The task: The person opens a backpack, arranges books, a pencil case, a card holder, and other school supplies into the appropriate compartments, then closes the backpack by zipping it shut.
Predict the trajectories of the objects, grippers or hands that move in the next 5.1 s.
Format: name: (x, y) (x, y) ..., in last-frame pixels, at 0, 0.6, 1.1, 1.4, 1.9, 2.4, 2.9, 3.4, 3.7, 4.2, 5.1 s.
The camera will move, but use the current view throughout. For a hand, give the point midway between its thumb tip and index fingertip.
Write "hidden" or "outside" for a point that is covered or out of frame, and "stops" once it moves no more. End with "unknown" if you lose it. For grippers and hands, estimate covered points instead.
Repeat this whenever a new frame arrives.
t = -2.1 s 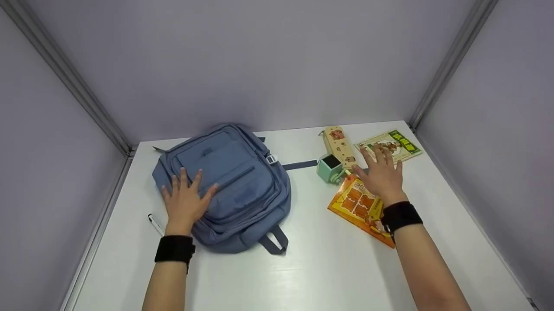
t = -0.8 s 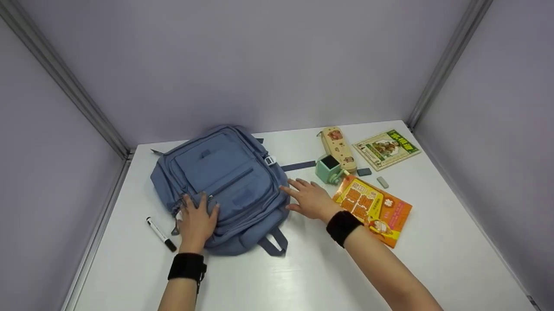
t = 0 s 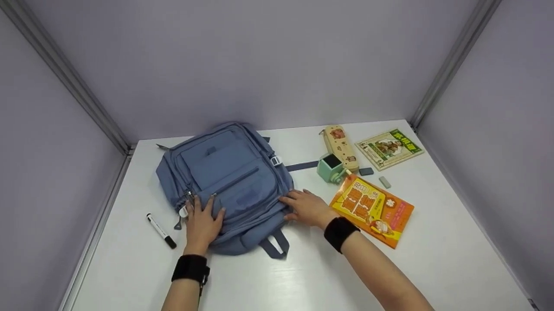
blue backpack: (228, 186) (254, 186) (267, 186) (269, 184) stops
left hand: (220, 200) (239, 198) (250, 193) (252, 190) (233, 185) (211, 190) (218, 193) (216, 189) (215, 188) (217, 191) (218, 201)
right hand: (282, 206) (296, 218) (302, 222) (303, 220) (303, 218) (300, 215) stops

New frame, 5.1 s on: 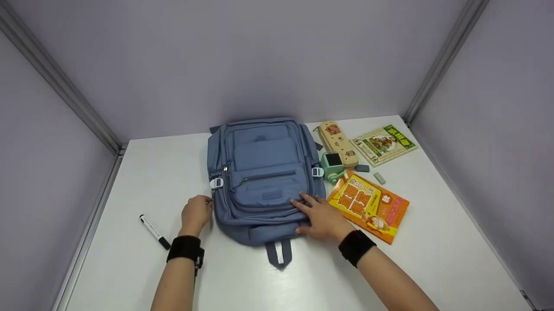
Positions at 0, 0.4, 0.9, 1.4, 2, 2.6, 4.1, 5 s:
left hand: (214, 201) (214, 212) (217, 223) (225, 235) (245, 239) (258, 228) (252, 217) (253, 214)
right hand: (294, 213) (294, 213) (294, 213) (293, 213) (294, 213) (294, 214) (259, 226) (277, 223)

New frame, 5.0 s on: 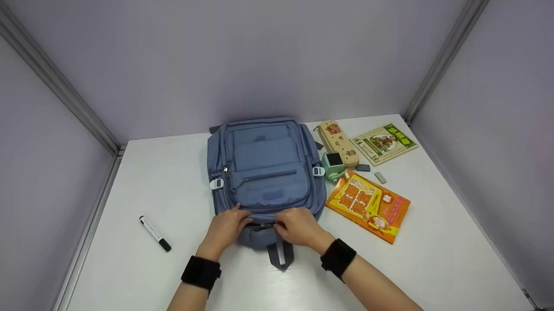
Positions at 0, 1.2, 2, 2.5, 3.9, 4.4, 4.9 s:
left hand: (254, 215) (250, 219) (284, 213) (282, 213) (278, 210) stops
right hand: (279, 223) (321, 210) (314, 208) (309, 212) (327, 186) (328, 181) (319, 192)

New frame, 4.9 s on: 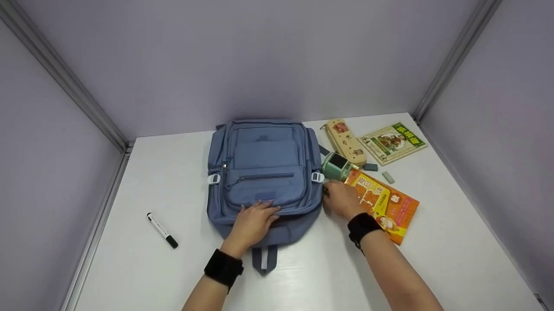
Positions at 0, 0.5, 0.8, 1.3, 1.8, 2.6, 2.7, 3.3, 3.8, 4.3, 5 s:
left hand: (281, 211) (281, 211) (281, 210) (282, 207) (280, 206) (260, 210) (257, 209) (253, 195) (245, 173) (236, 161) (232, 164)
right hand: (325, 191) (328, 183) (329, 180) (324, 177) (287, 205) (299, 198) (300, 196) (305, 181) (309, 169) (337, 161) (374, 186)

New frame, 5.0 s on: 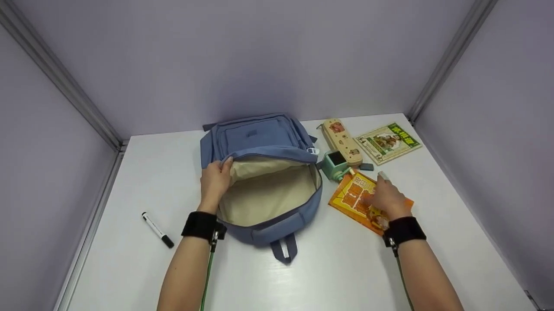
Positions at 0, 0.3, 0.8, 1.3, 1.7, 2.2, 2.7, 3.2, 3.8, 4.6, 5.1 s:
orange book: (370, 205) (368, 209) (364, 215) (365, 215) (365, 213) (367, 209) (366, 209) (372, 191) (329, 188) (286, 191) (285, 191)
right hand: (370, 186) (366, 197) (365, 203) (367, 204) (374, 206) (379, 198) (374, 195) (383, 181) (343, 178) (300, 182) (313, 189)

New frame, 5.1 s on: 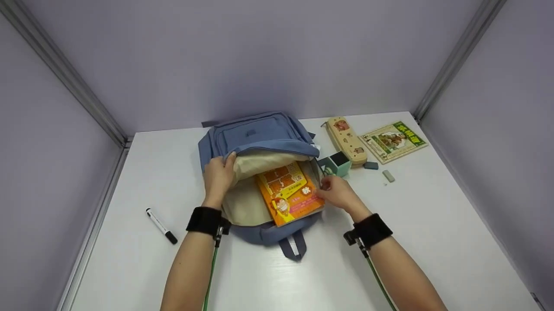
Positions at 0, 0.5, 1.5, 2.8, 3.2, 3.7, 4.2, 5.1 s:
orange book: (288, 189) (287, 190) (270, 179) stops
right hand: (316, 187) (317, 201) (293, 180) (364, 157) (370, 165) stops

